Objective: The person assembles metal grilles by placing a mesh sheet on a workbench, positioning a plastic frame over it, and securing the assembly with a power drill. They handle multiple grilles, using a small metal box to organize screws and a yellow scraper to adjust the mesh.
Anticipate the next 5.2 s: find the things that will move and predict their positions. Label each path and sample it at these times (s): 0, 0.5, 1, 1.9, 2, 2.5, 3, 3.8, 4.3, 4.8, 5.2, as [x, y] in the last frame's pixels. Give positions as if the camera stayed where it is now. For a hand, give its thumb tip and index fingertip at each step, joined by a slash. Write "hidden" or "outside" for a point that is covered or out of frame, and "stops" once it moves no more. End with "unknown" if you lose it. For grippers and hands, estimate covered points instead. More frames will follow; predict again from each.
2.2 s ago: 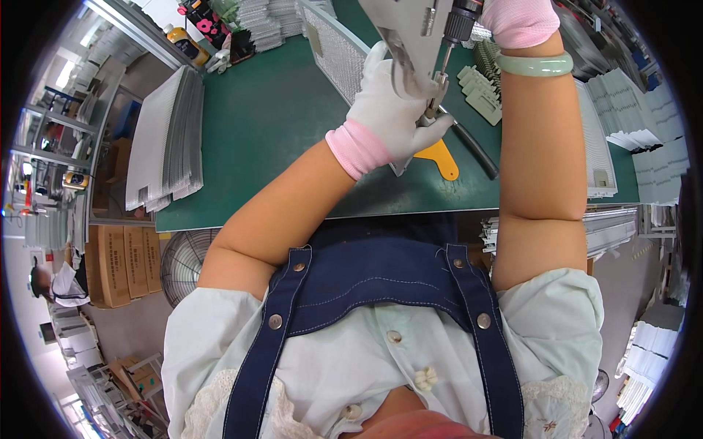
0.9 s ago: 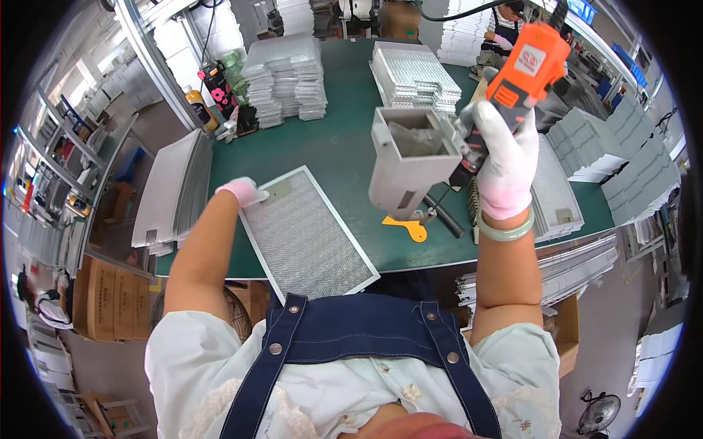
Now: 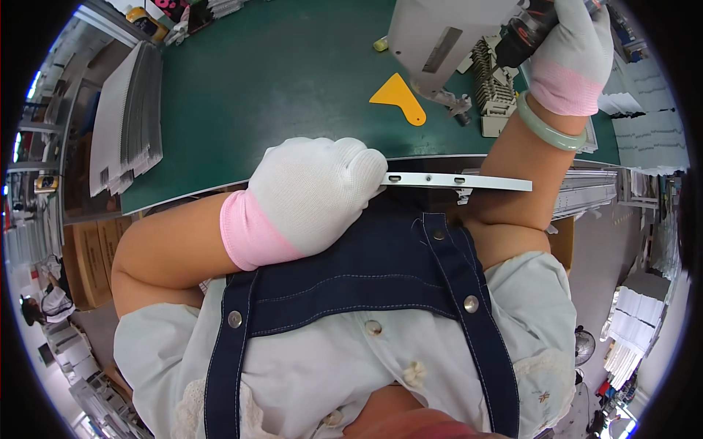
framed metal mesh grille: [423, 182] [430, 183] [442, 159] [452, 163] [453, 161] [441, 156] [323, 143] [213, 58] [215, 69] [274, 93] [272, 80]
orange power drill with gray screw feeder box: [511, 33] [521, 35] outside [518, 7] [526, 9] outside hidden hidden hidden hidden hidden
small mallet with black handle: [384, 45] [384, 45] [384, 45] [384, 45] [384, 45] [384, 45] [384, 45] outside outside [350, 24] [377, 37]
left hand: [356, 195]/[364, 176] [373, 189]/[379, 172] [397, 128]/[390, 107] [416, 130]/[408, 111] [419, 129]/[409, 110] [395, 124]/[396, 99] [286, 147]/[295, 121] [191, 123]/[191, 114] [252, 136]/[246, 105] [321, 176]/[327, 140] [330, 144]/[330, 113]

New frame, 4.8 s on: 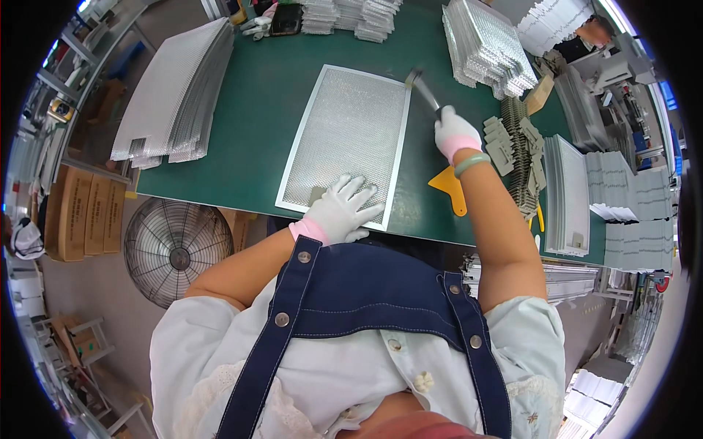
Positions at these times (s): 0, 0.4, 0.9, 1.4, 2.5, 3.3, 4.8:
framed metal mesh grille: [349, 143] [353, 129] [349, 120] [350, 126] [575, 196] [590, 200] [590, 200]
orange power drill with gray screw feeder box: [637, 64] [637, 64] [637, 64] [637, 64] [637, 64] [613, 87] [478, 121]
small mallet with black handle: [432, 102] [453, 126] [428, 182] [447, 155] stops
left hand: [362, 233]/[382, 204] [381, 208]/[390, 180] [385, 197]/[391, 161] [304, 136]/[318, 144] [438, 173]/[449, 145] [628, 154]/[650, 99] [441, 228]/[477, 147]
right hand: [438, 122]/[447, 118] [454, 152]/[463, 141] [442, 214]/[440, 184] [426, 176]/[422, 152] [589, 240]/[589, 248] [568, 120]/[584, 108] [544, 220]/[546, 218]

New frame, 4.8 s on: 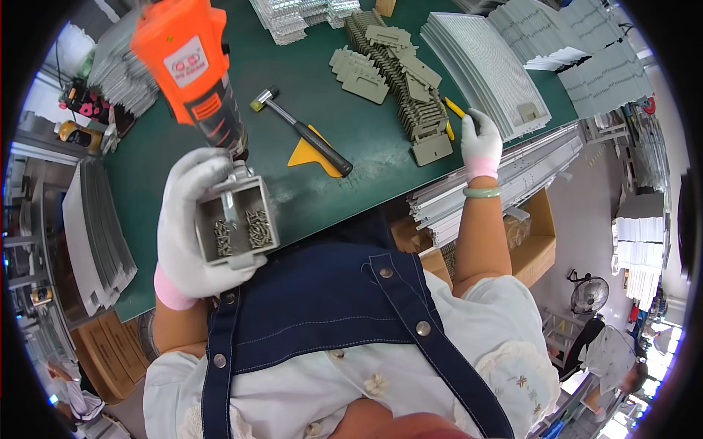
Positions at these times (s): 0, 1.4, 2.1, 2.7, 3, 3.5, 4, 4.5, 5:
orange power drill with gray screw feeder box: [214, 126] [233, 105] [273, 85] [286, 77] [288, 73] [297, 70] [294, 58] [298, 59] [300, 60]
green-handled screwdriver: hidden hidden [402, 182] [384, 194] [367, 141] [374, 182] [379, 126] [394, 139] [395, 184]
left hand: [261, 256]/[222, 160] [291, 212]/[258, 127] [306, 210]/[276, 130] [315, 200]/[286, 126] [314, 190]/[286, 113] [325, 187]/[301, 111] [324, 169]/[296, 98] [322, 172]/[300, 97] [328, 174]/[304, 97]
right hand: [466, 116]/[470, 111] [419, 57]/[428, 57] [384, 194]/[385, 156] [354, 208]/[351, 178] [339, 157]/[333, 139] [337, 185]/[326, 173] [341, 137]/[335, 118] [365, 146]/[371, 114] [358, 185]/[346, 176]

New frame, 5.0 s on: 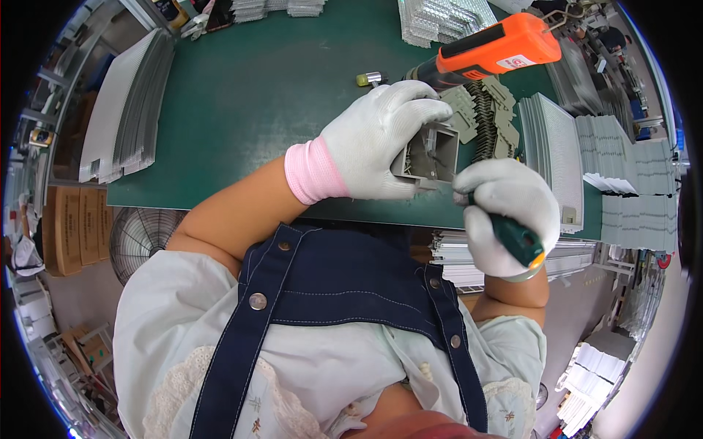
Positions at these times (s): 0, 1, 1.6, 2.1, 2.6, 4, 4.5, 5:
orange power drill with gray screw feeder box: [439, 72] [434, 84] [438, 76] [426, 85] [405, 81] [406, 88] [403, 84] [392, 64]
green-handled screwdriver: [500, 225] [564, 230] [526, 194] hidden hidden hidden hidden [424, 171]
left hand: [419, 182]/[450, 111] [407, 184]/[440, 122] [407, 186]/[442, 103] [386, 207]/[428, 116] [390, 187]/[412, 123] [401, 179]/[413, 131] [400, 178]/[410, 127] [389, 163]/[402, 96]
right hand: [463, 208]/[474, 200] [555, 231]/[579, 209] [549, 214]/[543, 178] [439, 180]/[435, 151] [413, 167]/[411, 150] [422, 188]/[418, 162] [421, 206]/[426, 170] [417, 168]/[409, 148]

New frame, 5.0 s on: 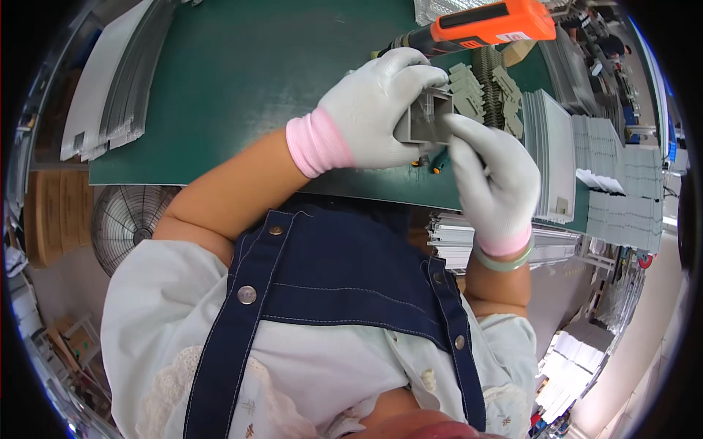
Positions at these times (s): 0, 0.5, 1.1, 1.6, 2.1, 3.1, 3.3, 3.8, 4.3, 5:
orange power drill with gray screw feeder box: [434, 44] [451, 80] [448, 72] [448, 70] [447, 77] [455, 78] [448, 73] [442, 71] [444, 39] [489, 96]
left hand: [416, 141]/[443, 77] [426, 159]/[456, 119] [432, 161]/[455, 112] [431, 159]/[455, 112] [430, 152]/[446, 126] [439, 156]/[454, 121] [433, 144]/[445, 127] [427, 162]/[453, 109] [427, 133]/[458, 75] [425, 219]/[476, 113]
right hand: [454, 148]/[449, 128] [430, 161]/[436, 155] [448, 165]/[449, 147] [436, 177]/[436, 155] [436, 156]/[431, 149] [456, 165]/[455, 158] [447, 160]/[446, 152] [440, 175]/[451, 154] [485, 159]/[504, 127] [462, 80]/[469, 69]

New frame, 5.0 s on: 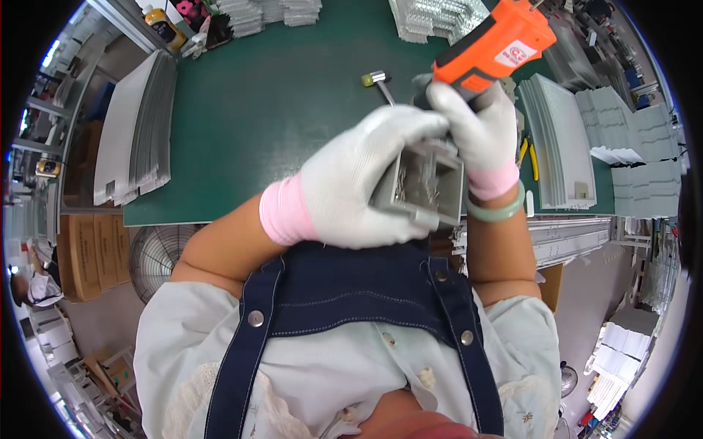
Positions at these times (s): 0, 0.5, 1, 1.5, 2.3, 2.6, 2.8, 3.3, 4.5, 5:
orange power drill with gray screw feeder box: [453, 93] [451, 91] [446, 86] [454, 89] [442, 96] [442, 78] [441, 63] [444, 52] [443, 52] [435, 46]
left hand: [414, 224]/[439, 113] [420, 213]/[429, 104] [415, 212]/[424, 102] [409, 221]/[425, 106] [400, 219]/[415, 118] [409, 209]/[410, 96] [405, 183]/[409, 81] [405, 207]/[409, 80] [404, 184]/[398, 73] [405, 150]/[390, 70]
right hand: [426, 85]/[434, 72] [428, 77]/[434, 68] [418, 75]/[428, 72] [427, 73]/[435, 70] [416, 87]/[422, 79] [416, 65]/[424, 57] [415, 51]/[416, 49] [416, 44]/[416, 43] [414, 43]/[418, 37] [410, 38]/[415, 34]

